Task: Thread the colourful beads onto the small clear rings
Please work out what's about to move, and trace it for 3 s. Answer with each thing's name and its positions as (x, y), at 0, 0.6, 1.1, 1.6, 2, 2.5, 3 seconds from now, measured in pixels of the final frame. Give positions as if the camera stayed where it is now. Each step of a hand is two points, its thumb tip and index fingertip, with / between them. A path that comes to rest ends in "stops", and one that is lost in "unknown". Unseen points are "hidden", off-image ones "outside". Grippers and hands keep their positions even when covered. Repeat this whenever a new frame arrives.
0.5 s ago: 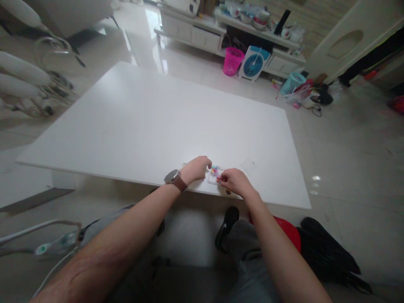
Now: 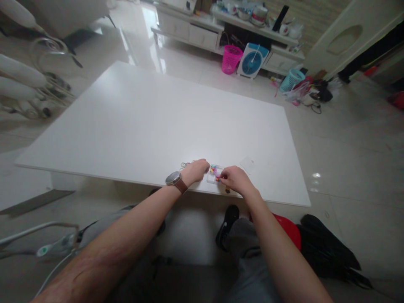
small clear ring with beads: (208, 168) (216, 166) stops
small pink bead: (218, 178) (221, 166) (222, 167) (218, 169) stops
left hand: (201, 173)/(206, 175) (220, 168)/(220, 167) (222, 171)/(219, 168) (217, 171)/(217, 165) stops
right hand: (219, 179)/(221, 181) (217, 168)/(218, 169) (220, 168)/(219, 168) (221, 179)/(219, 180) stops

